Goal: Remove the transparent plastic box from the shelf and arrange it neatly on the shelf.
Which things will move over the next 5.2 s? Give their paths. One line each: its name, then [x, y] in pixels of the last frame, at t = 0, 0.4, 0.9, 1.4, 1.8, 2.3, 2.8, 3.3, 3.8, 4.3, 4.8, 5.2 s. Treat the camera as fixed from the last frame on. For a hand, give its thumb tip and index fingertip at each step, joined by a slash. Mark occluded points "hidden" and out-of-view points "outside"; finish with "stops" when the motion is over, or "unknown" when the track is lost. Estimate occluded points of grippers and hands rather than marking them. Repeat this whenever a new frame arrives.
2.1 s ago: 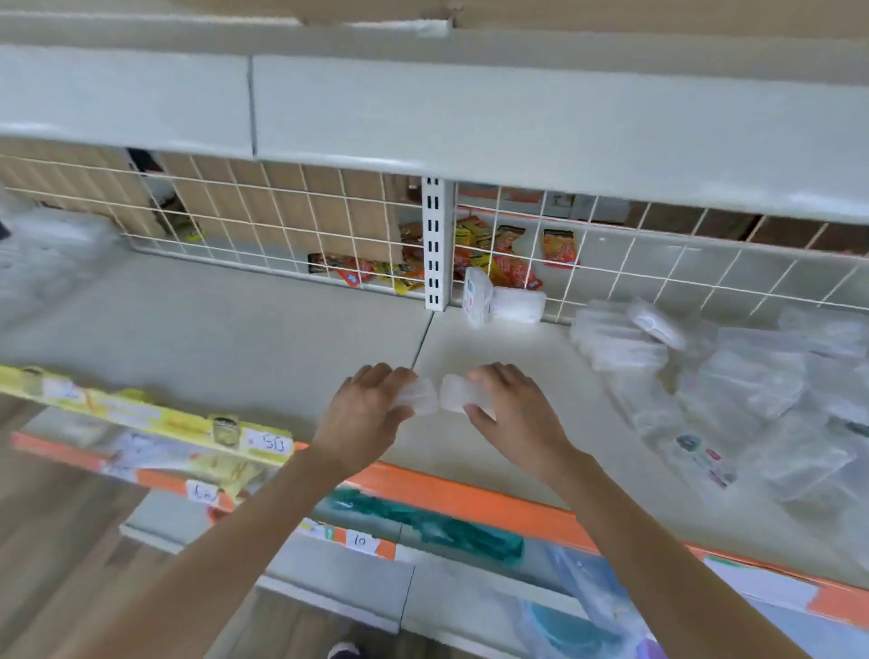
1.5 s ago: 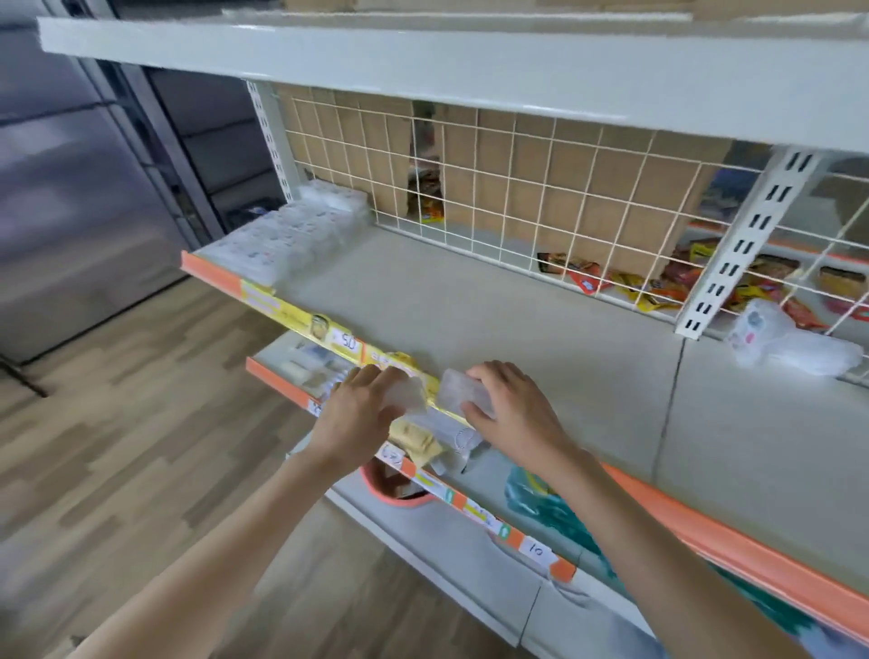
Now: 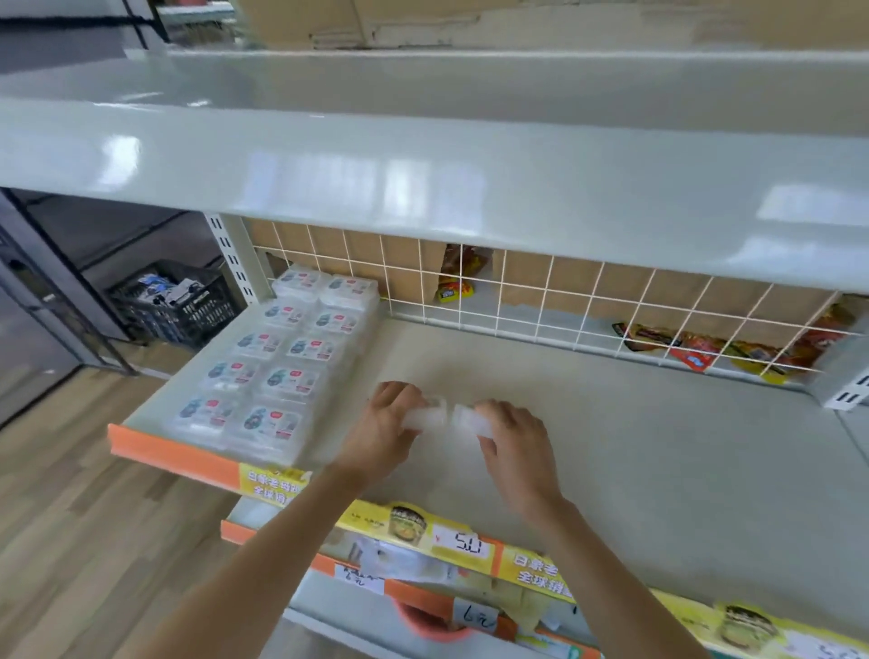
small clear plastic box with label: [426, 416] [424, 419] [422, 412] [284, 310] [289, 309] [274, 307] stops
small clear plastic box with label: [471, 421] [476, 433] [480, 427] [393, 405] [382, 399] [401, 390] [333, 314] [326, 315] stops
left hand: [415, 430]/[427, 401] [422, 446]/[405, 384] [415, 434]/[412, 390] [269, 323]/[276, 295] [271, 329]/[299, 298] [381, 410]/[393, 371] [322, 330]/[336, 298] [388, 403]/[402, 393] [683, 601]/[669, 570] outside outside outside
right hand: [486, 459]/[475, 418] [464, 458]/[484, 405] [468, 455]/[484, 424] [389, 423]/[396, 389] [379, 412]/[384, 377] [411, 426]/[417, 396] [423, 422]/[412, 416] [433, 451]/[430, 437] outside/[734, 644] outside outside outside

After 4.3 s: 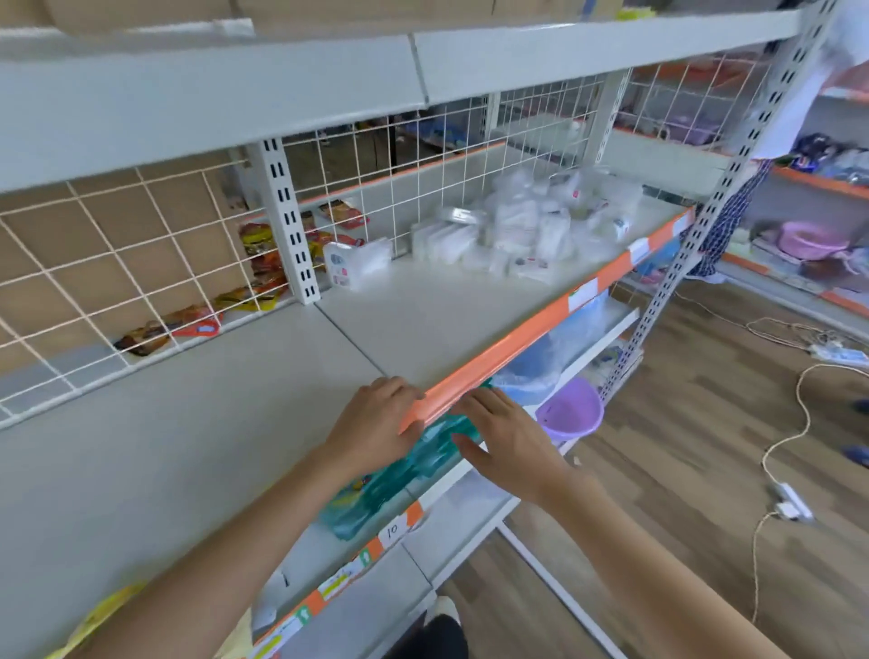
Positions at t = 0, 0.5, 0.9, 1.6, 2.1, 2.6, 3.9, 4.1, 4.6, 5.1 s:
small clear plastic box with label: hidden [486, 263] [486, 263] [464, 297] [370, 425] outside outside outside outside outside
small clear plastic box with label: [531, 268] [531, 268] [526, 260] [510, 284] [415, 377] [232, 626] outside outside outside outside
left hand: [418, 422]/[417, 400] [467, 323]/[463, 312] [493, 278]/[490, 256] [488, 308]/[458, 280] [401, 428]/[352, 399] outside outside outside outside outside
right hand: [459, 434]/[450, 414] [510, 322]/[506, 309] [530, 269]/[529, 253] [515, 299]/[506, 269] [435, 392]/[399, 360] [266, 654]/[221, 593] outside outside outside outside

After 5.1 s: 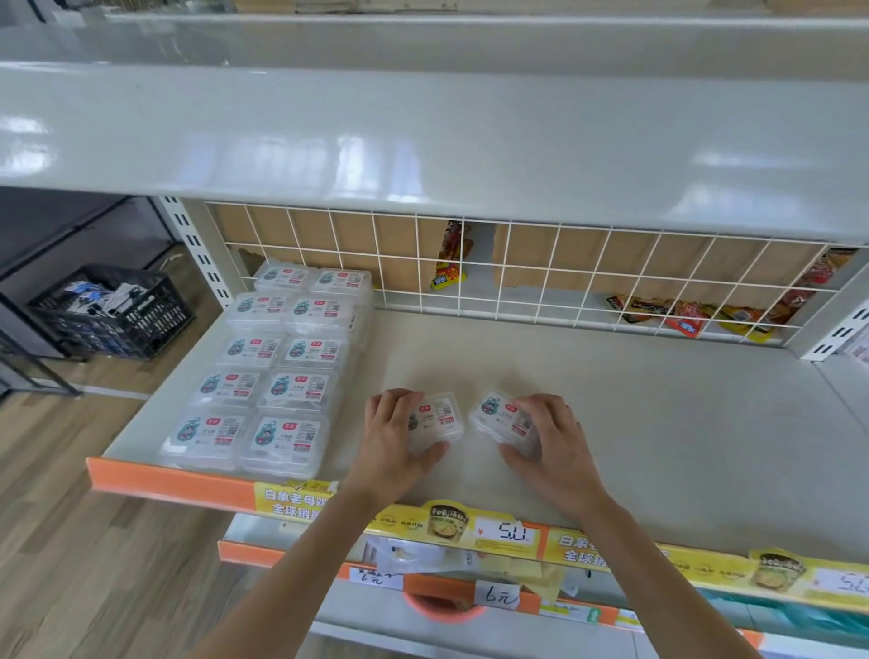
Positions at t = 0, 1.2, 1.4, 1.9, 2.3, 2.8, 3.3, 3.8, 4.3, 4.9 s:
small clear plastic box with label: [433, 417] [246, 338] stops
small clear plastic box with label: [504, 420] [402, 419] [414, 417] [319, 341] [311, 343] stops
left hand: [445, 441]/[422, 396] [390, 427]/[399, 377] [407, 429]/[412, 382] [313, 364]/[317, 314] [372, 414]/[385, 393] [559, 493]/[562, 486] outside outside outside outside
right hand: [503, 446]/[512, 408] [403, 447]/[398, 406] [417, 443]/[415, 388] [433, 430]/[424, 415] [429, 436]/[423, 424] [625, 538]/[612, 517] outside outside outside outside

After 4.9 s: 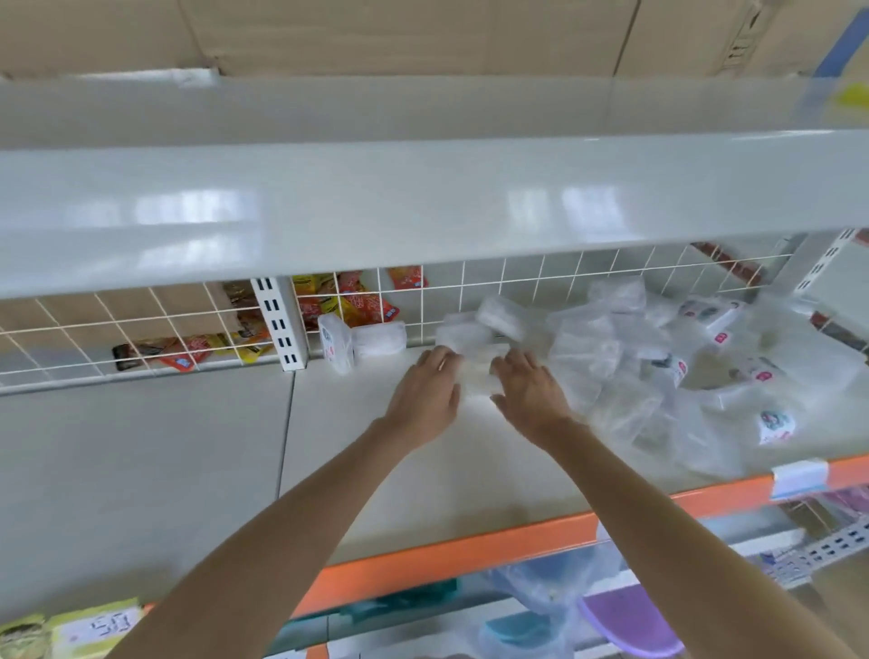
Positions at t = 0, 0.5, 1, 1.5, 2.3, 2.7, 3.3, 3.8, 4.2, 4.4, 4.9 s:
small clear plastic box with label: [464, 356] [497, 385] [297, 510] outside outside outside outside outside outside outside outside
small clear plastic box with label: [486, 375] [529, 461] [377, 523] outside outside outside outside outside outside outside outside
left hand: [456, 382]/[461, 353] [492, 393]/[480, 368] [286, 524]/[271, 482] outside outside outside outside outside outside outside outside
right hand: [495, 389]/[496, 363] [543, 495]/[539, 458] [393, 539]/[391, 507] outside outside outside outside outside outside outside outside

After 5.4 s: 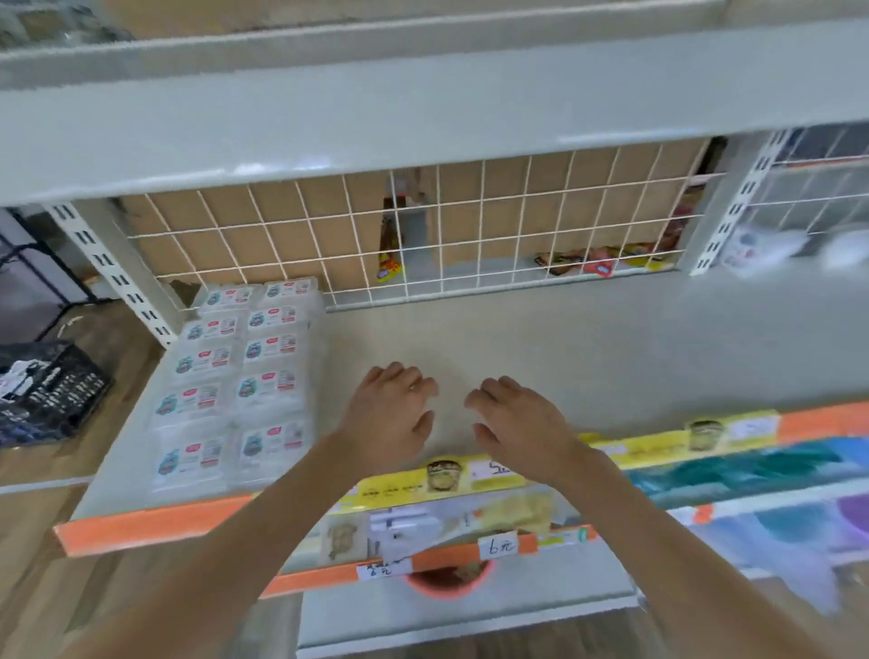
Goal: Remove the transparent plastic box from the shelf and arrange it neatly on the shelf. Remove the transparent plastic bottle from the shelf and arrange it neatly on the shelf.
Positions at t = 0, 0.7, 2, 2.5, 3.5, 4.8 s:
small clear plastic box with label: hidden hidden outside outside [836, 428] [403, 419]
small clear plastic box with label: hidden hidden hidden outside outside [463, 390]
left hand: [427, 417]/[424, 412] outside outside outside [827, 428]/[788, 407] [398, 418]/[374, 406]
right hand: [482, 425]/[482, 421] outside outside outside outside/[851, 373] [465, 377]/[446, 369]

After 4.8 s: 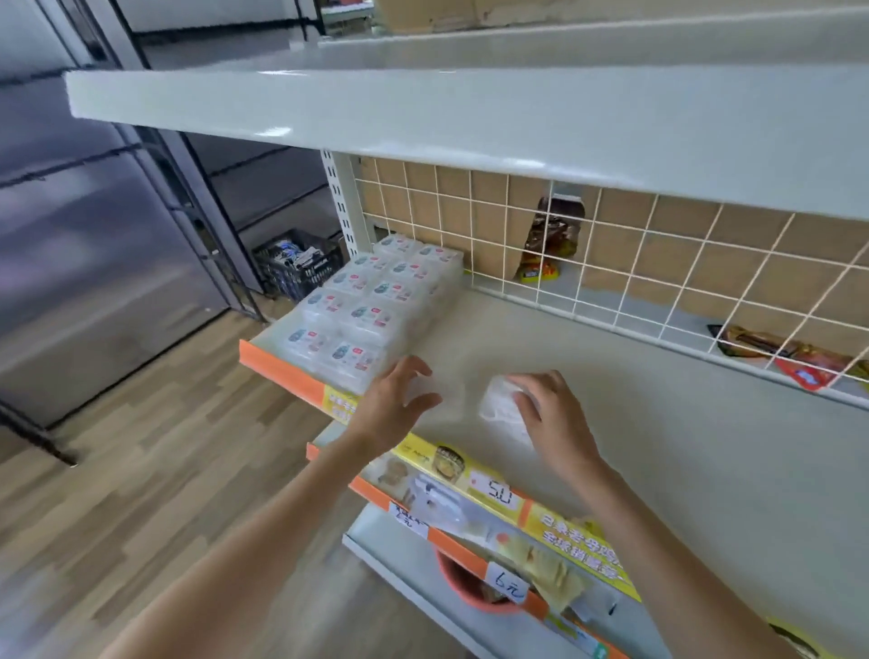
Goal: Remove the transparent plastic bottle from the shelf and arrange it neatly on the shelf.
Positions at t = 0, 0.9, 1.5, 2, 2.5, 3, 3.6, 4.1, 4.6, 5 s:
small clear plastic box with label: [437, 394] [460, 373] [457, 390] [308, 330] [300, 324] stops
small clear plastic box with label: [506, 404] [551, 403] [551, 403] [551, 403] [551, 403] [527, 393] [469, 395] [474, 392] [332, 330] [334, 335]
left hand: [436, 392]/[425, 371] [452, 368]/[453, 365] [460, 418]/[469, 373] [320, 355]/[325, 312] [370, 353]/[395, 335] [451, 400]/[466, 374] [460, 414]/[472, 379] [448, 411]/[454, 394] [318, 317]/[323, 317] [318, 321]/[328, 314]
right hand: [520, 395]/[509, 378] [472, 396]/[489, 367] [488, 385]/[483, 381] [413, 390]/[408, 384] [428, 388]/[422, 380] [510, 401]/[524, 374] [469, 401]/[484, 380] [446, 403]/[487, 366] [336, 356]/[349, 328] [331, 361]/[348, 341]

